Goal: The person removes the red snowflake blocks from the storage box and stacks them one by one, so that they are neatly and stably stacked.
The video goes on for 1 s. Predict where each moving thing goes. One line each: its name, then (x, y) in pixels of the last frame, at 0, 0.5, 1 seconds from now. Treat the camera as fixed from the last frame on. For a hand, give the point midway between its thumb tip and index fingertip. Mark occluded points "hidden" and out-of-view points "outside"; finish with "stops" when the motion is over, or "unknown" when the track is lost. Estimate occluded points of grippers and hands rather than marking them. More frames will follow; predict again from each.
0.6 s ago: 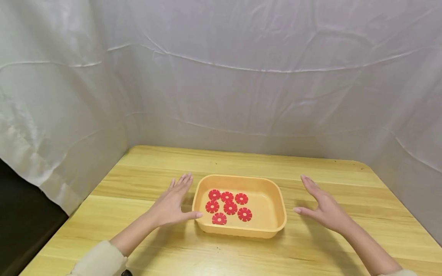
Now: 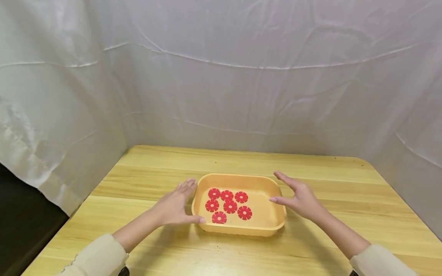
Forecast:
right hand: (274, 185) (257, 185) (245, 189)

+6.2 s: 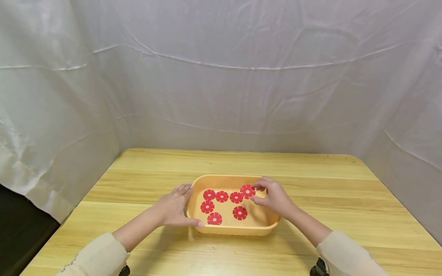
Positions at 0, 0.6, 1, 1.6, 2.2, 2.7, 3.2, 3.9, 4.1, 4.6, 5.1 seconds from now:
red snowflake block: (248, 192) (263, 189) (271, 191) (284, 194) (295, 202) (299, 208) stops
right hand: (252, 194) (268, 191) (276, 193) (290, 196) (301, 204) (304, 209) (303, 211) (303, 212) (303, 212) (304, 199) (296, 191)

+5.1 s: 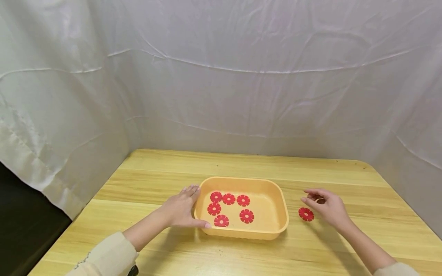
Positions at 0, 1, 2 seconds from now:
right hand: (304, 196) (283, 188) (259, 191)

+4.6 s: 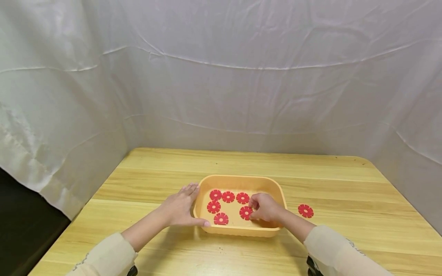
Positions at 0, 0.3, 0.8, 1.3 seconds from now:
red snowflake block: (247, 213) (246, 213) (246, 208) (243, 201)
right hand: (251, 214) (251, 215) (250, 208) (247, 202)

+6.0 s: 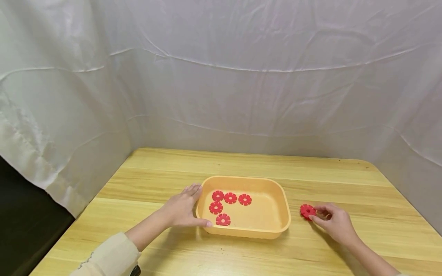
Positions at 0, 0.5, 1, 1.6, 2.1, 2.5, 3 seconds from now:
right hand: (313, 213) (314, 215) (314, 215) (313, 215) (315, 207) (310, 199) (301, 191)

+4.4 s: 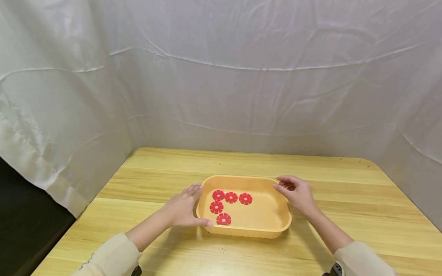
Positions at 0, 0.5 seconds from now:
right hand: (276, 183) (264, 181)

